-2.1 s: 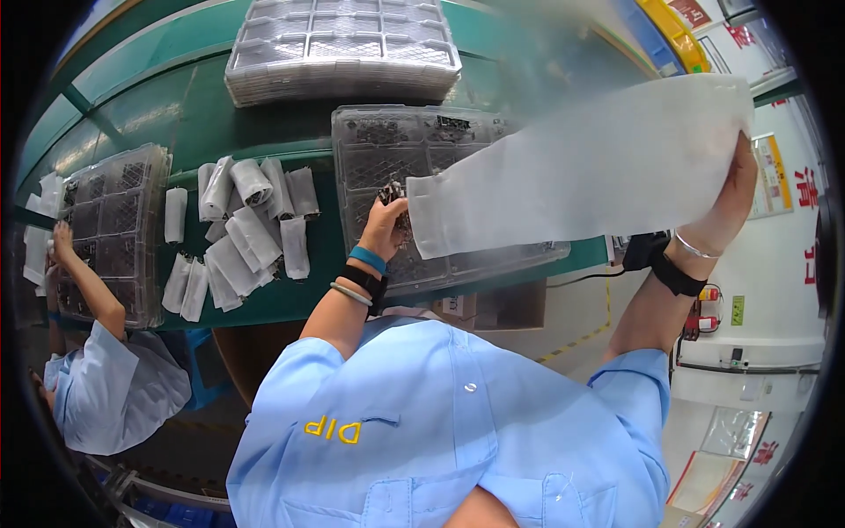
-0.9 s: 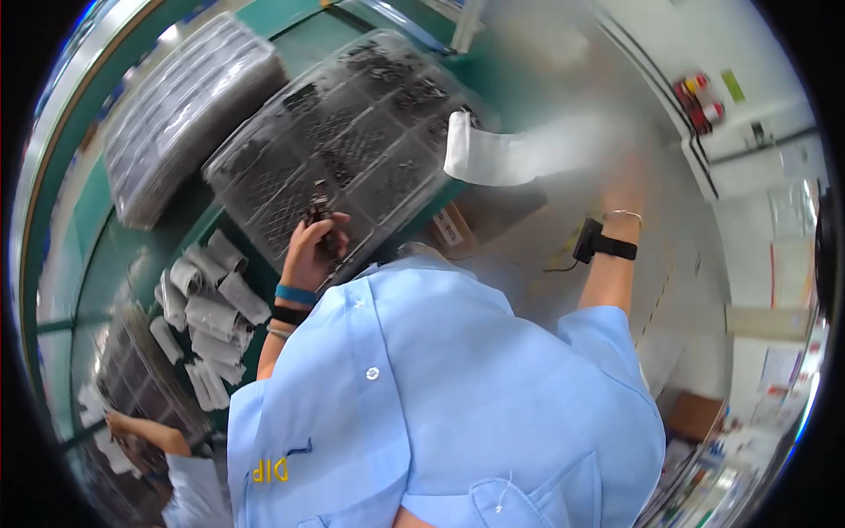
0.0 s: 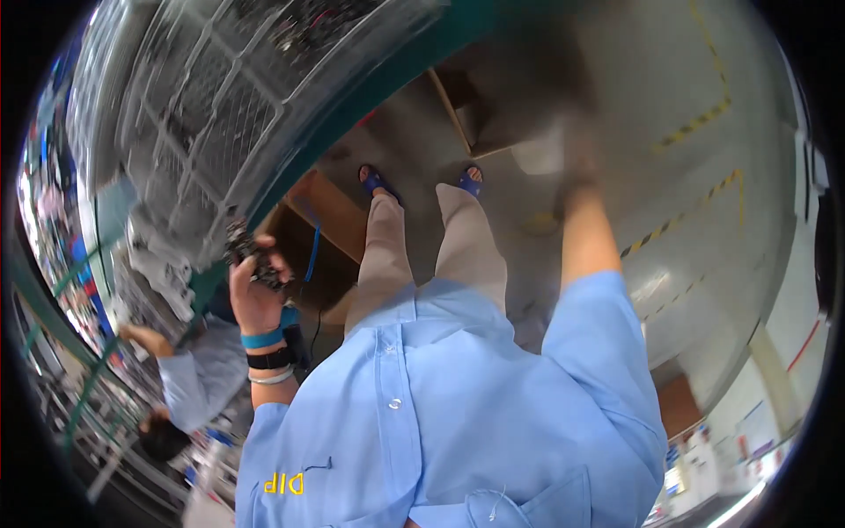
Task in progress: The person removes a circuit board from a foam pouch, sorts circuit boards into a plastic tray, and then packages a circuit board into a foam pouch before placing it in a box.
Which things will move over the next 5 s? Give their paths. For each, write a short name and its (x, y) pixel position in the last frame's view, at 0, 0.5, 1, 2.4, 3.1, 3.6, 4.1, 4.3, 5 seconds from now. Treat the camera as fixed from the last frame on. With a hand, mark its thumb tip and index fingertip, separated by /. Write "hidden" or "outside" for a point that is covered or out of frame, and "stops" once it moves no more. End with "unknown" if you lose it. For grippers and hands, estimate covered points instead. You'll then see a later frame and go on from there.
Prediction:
white foam wrapping sheet: (539, 153) (508, 154) (508, 154) (508, 154) (529, 136) (584, 102) (478, 94) (465, 97) hidden
bunch of small black circuit boards: (253, 259) (346, 299) (368, 299) (416, 246) (405, 260) (386, 283) (348, 335) (347, 360) (200, 294)
blue plastic strip: (313, 253) (313, 253) (313, 253) (385, 216) (374, 229) (374, 229) (374, 229) (374, 229) hidden
left hand: (252, 260)/(267, 242) (349, 297)/(359, 288) (368, 293)/(370, 286) (420, 248)/(418, 242) (403, 258)/(407, 255) (377, 283)/(380, 276) (339, 342)/(337, 335) (339, 360)/(331, 349) (210, 299)/(203, 273)
right hand: (559, 122)/(569, 114) (444, 187)/(446, 183) (373, 202)/(375, 199) (432, 253)/(428, 240) (536, 155)/(538, 152) (602, 103)/(596, 92) (500, 96)/(487, 82) (518, 151)/(512, 148) (237, 294)/(222, 262)

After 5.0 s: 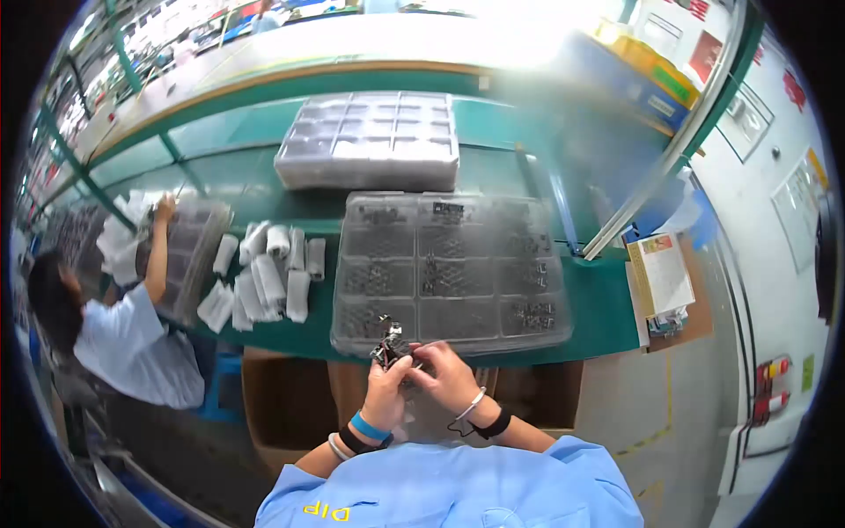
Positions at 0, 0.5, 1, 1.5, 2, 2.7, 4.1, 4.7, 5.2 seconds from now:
bunch of small black circuit boards: (391, 348) (412, 298) (381, 313) (375, 312) (378, 301) (375, 296) (378, 304) (403, 300) (404, 303)
small black circuit board: (430, 275) (430, 275) (430, 275) (430, 275) (434, 238) (455, 231) (443, 238) stops
small black circuit board: hidden hidden hidden hidden hidden (420, 300) (445, 269) stops
left hand: (404, 357)/(408, 344) (416, 300)/(422, 293) (381, 307)/(382, 300) (372, 306)/(378, 299) (381, 295)/(382, 287) (379, 290)/(382, 285) (381, 296)/(386, 292) (402, 296)/(413, 295) (402, 301)/(415, 305)
right hand: (410, 371)/(416, 350) (455, 290)/(457, 280) (446, 211)/(445, 199) (437, 246)/(447, 248) (445, 251)/(445, 247) (432, 286)/(431, 281) (447, 244)/(449, 236) (446, 255)/(448, 251) (442, 259)/(442, 254)

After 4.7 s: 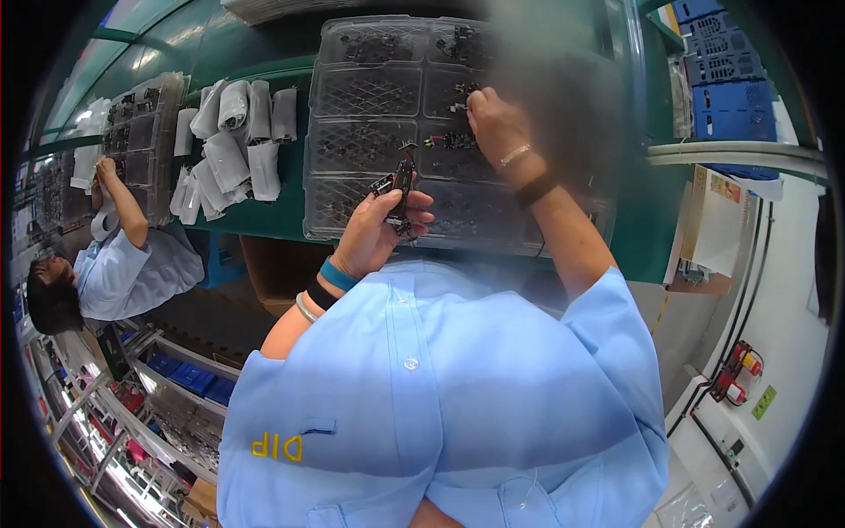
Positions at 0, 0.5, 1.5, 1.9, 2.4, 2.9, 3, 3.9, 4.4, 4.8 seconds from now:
bunch of small black circuit boards: (397, 193) (398, 198) (381, 208) (408, 208) (445, 205) hidden hidden hidden hidden hidden
white foam wrapping sheet: (264, 170) (264, 170) (264, 170) (264, 170) (264, 170) (264, 170) (264, 170) (269, 156) (244, 182) (300, 206)
small black circuit board: (463, 100) (461, 97) (485, 99) (485, 99) (485, 99) (485, 99) (485, 99) (485, 99) (485, 99) hidden
small black circuit board: hidden hidden (478, 184) (474, 169) (477, 167) hidden hidden hidden (477, 166) hidden
left hand: (394, 190)/(413, 182) (394, 198)/(414, 199) (388, 195)/(399, 185) (418, 211)/(423, 189) (449, 216)/(460, 191) (493, 219)/(494, 212) (493, 217)/(495, 209) (282, 170)/(261, 138) (225, 181)/(238, 155) (269, 189)/(304, 167)
right hand: (470, 113)/(474, 107) (464, 120)/(465, 113) (501, 199)/(499, 192) (493, 175)/(486, 169) (502, 172)/(497, 164) (529, 208)/(526, 199) (512, 218)/(507, 209) (504, 220)/(516, 205) (492, 179)/(495, 160) (460, 180)/(466, 154)

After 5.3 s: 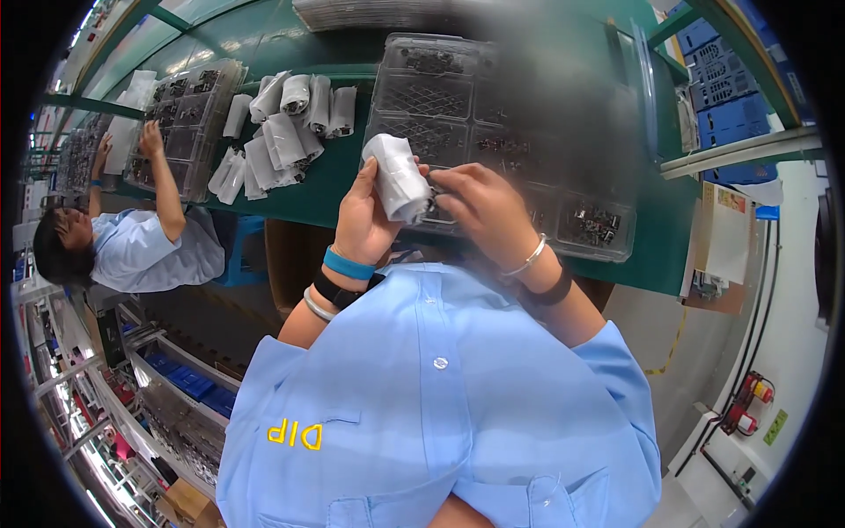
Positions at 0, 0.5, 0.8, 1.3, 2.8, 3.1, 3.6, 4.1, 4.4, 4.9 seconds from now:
white foam wrapping sheet: (397, 177) (403, 171) (403, 167) (420, 178) (434, 192) (428, 183) (464, 147) (490, 118) (482, 115) (514, 91)
bunch of black circuit boards with wires: hidden hidden hidden hidden hidden hidden (432, 183) (428, 175) (432, 170) (444, 148)
left hand: (371, 157)/(401, 149) (378, 152)/(400, 138) (395, 162)/(396, 135) (436, 189)/(405, 148) (436, 215)/(417, 161) (429, 201)/(415, 151) (417, 145)/(438, 138) (423, 138)/(441, 131) (444, 144)/(445, 131) (462, 149)/(453, 128)
right hand: (447, 198)/(440, 176) (439, 200)/(438, 185) (432, 195)/(433, 176) (444, 189)/(439, 168) (460, 158)/(462, 139) (453, 178)/(451, 166) (482, 131)/(472, 121) (525, 60)/(509, 40) (490, 32)/(474, 10) outside

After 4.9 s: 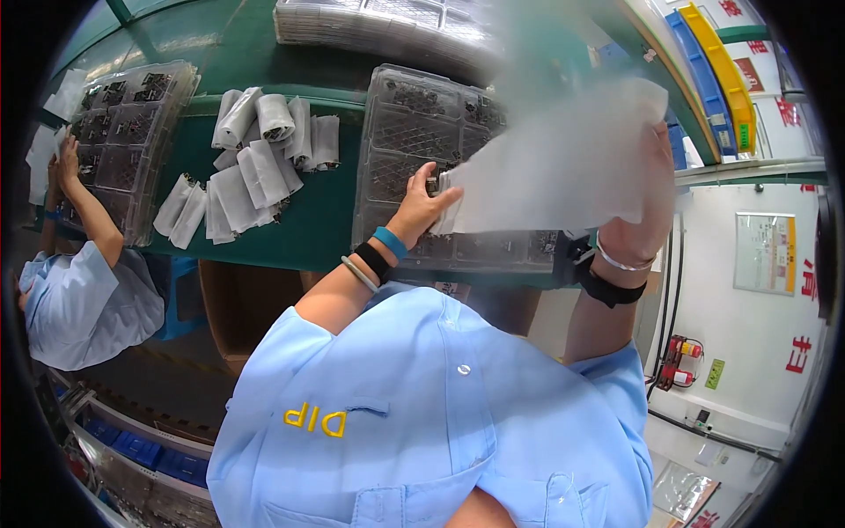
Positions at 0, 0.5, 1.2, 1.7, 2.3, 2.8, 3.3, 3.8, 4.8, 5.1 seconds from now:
white foam wrapping sheet: (554, 165) (572, 181) (559, 135) (323, 144) (318, 233) (327, 223) stops
left hand: (458, 191)/(434, 166) (441, 193)/(429, 162) (449, 199)/(453, 162) (257, 149)/(271, 122) (314, 243)/(317, 225) (343, 242)/(347, 230) (344, 236)/(346, 225) stops
right hand: (656, 139)/(637, 105) (700, 159)/(685, 125) (678, 179)/(665, 147) (478, 201)/(480, 184) (480, 124)/(471, 117) (441, 110)/(443, 105) (453, 178)/(464, 174) (434, 213)/(445, 197) (417, 97)/(412, 94) (423, 89)/(419, 84)

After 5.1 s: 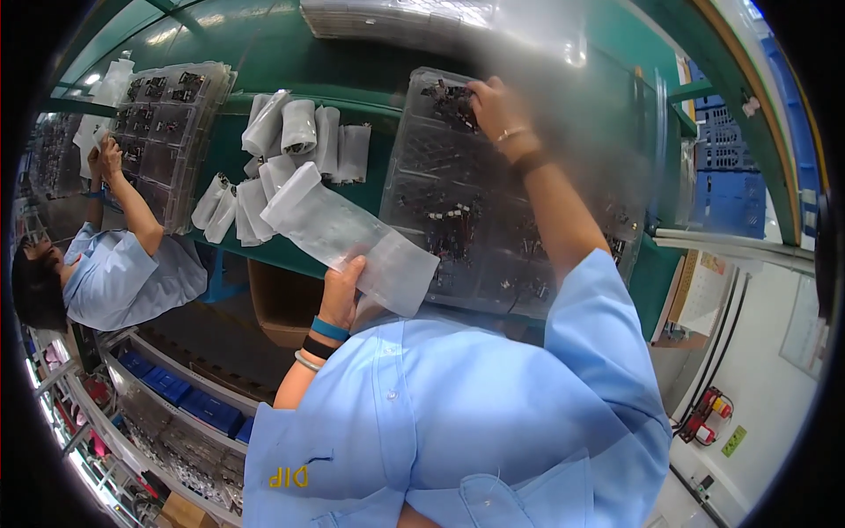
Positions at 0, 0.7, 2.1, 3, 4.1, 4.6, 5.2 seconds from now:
white foam wrapping sheet: (350, 242) (350, 239) (333, 255) (321, 288) (327, 266) (396, 316) (530, 376)
left hand: (362, 258)/(366, 243) (360, 254)/(364, 241) (336, 269)/(334, 249) (297, 299)/(291, 276) (309, 264)/(322, 245) (411, 361)/(423, 354) (491, 391)/(503, 390)
right hand: (472, 97)/(468, 90) (490, 218)/(482, 211) (464, 167)/(457, 159) (455, 204)/(455, 192) (459, 219)/(464, 197) (421, 340)/(435, 309) (533, 396)/(525, 392)

